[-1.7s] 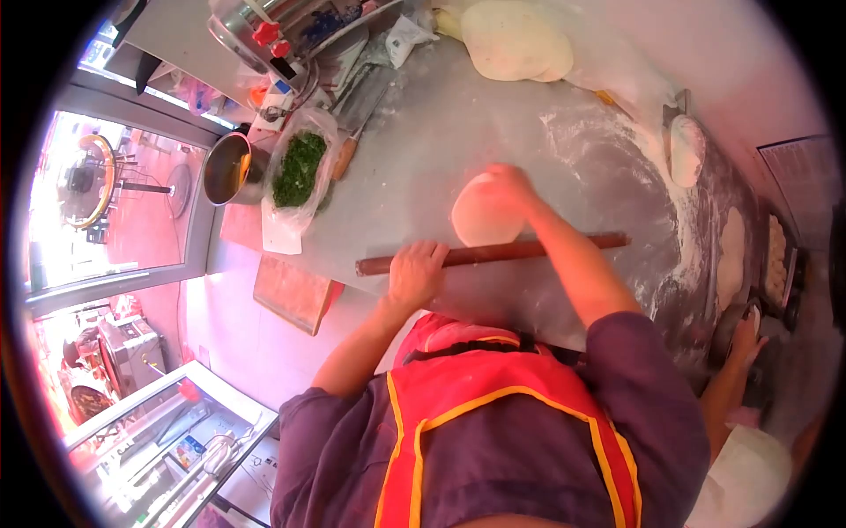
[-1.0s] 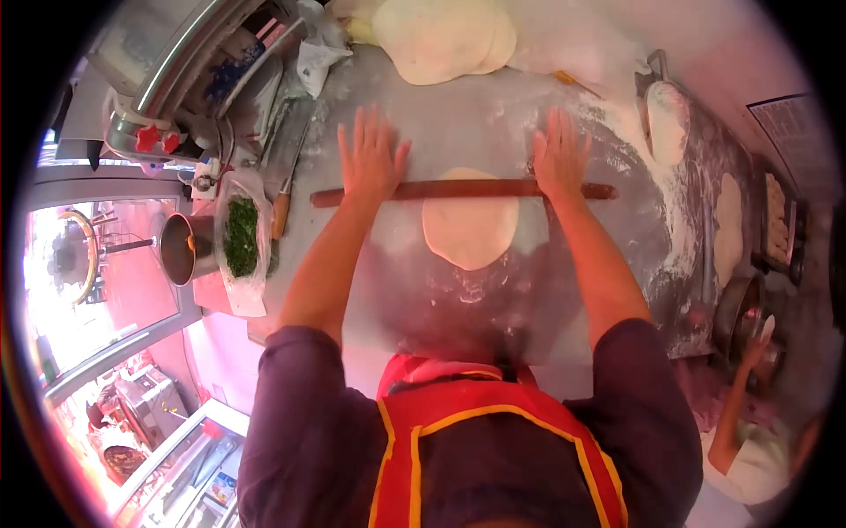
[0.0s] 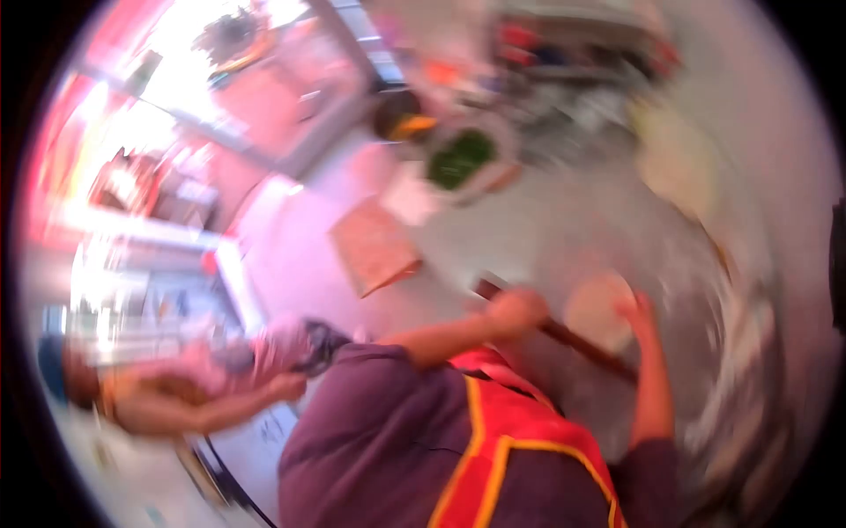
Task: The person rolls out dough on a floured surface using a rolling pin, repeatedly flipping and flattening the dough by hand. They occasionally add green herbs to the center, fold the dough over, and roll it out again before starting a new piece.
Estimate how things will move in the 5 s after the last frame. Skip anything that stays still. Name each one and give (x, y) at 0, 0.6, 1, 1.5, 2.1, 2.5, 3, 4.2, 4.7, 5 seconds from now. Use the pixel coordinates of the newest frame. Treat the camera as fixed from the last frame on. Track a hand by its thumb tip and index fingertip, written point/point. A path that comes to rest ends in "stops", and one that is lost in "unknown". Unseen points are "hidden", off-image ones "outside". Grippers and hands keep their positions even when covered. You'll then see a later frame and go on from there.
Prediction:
long wooden rolling pin: (560, 333) (559, 346) (585, 344) (618, 286) (603, 305) (581, 331) (572, 345) (617, 321) (601, 340) (598, 276)
flat round of dough: (601, 312) (669, 276) (596, 298) (613, 294) (613, 294) (609, 296) (563, 278) (618, 303) stops
left hand: (532, 318)/(530, 318) (530, 334)/(534, 328) (524, 327)/(532, 317) (590, 247)/(595, 215) (576, 252)/(579, 221) (522, 306)/(530, 292) (515, 341)/(518, 327) (556, 285)/(569, 255) (512, 315)/(522, 296) (469, 311)/(475, 289)
right hand: (617, 306)/(621, 298) (643, 276)/(648, 280) (597, 293)/(616, 269) (667, 314)/(683, 301) (649, 331)/(667, 319) (635, 311)/(653, 305) (573, 242)/(581, 232) (631, 368)/(651, 356) (624, 373)/(642, 354) (602, 246)/(616, 222)

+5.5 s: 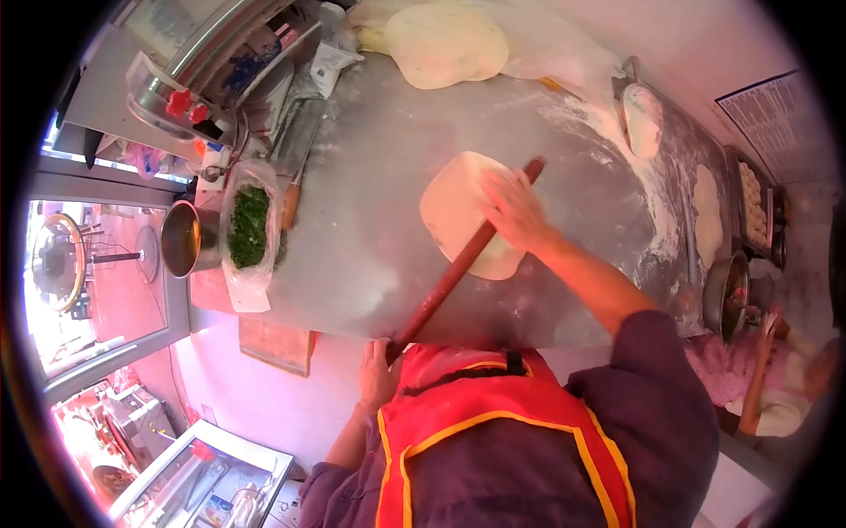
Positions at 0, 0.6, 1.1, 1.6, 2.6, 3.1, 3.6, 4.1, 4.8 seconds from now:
long wooden rolling pin: (464, 261) (443, 216) (367, 203) (367, 203) (367, 203) (338, 207) (519, 281) (526, 278) (496, 245)
flat round of dough: (473, 214) (480, 217) (423, 254) (419, 256) (526, 236) (528, 234) (524, 225) stops
left hand: (402, 357)/(390, 342) (401, 324)/(385, 331) (404, 252)/(404, 237) (440, 227)/(427, 208) (391, 260)/(368, 242) (326, 278)/(310, 278) (435, 331)/(430, 313) (433, 343)/(437, 316) (405, 342)/(398, 323)
right hand: (485, 211)/(479, 184) (529, 204)/(535, 186) (455, 279)/(445, 263) (609, 224)/(623, 216) (535, 222)/(558, 192) (551, 237)/(565, 205) (541, 243)/(546, 212) (550, 244)/(554, 214) (496, 188)/(494, 162)

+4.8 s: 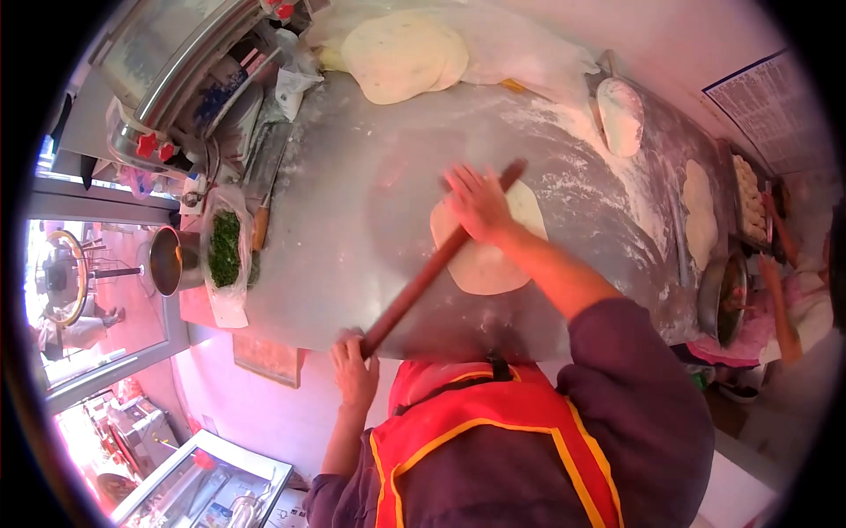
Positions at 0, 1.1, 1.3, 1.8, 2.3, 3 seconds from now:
long wooden rolling pin: (438, 263) (526, 268) (538, 215) (516, 268) (358, 256) (249, 273)
flat round of dough: (489, 239) (489, 239) (489, 239) (489, 239) (492, 230) (338, 274)
left hand: (370, 357)/(361, 339) (430, 255)/(426, 226) (469, 167)/(457, 137) (408, 247)/(417, 224) (323, 351)/(314, 347) (367, 256)/(372, 242)
right hand: (453, 201)/(450, 174) (577, 293)/(586, 269) (597, 223)/(612, 204) (553, 323)/(564, 298) (542, 229)/(561, 218) (322, 317)/(326, 310)

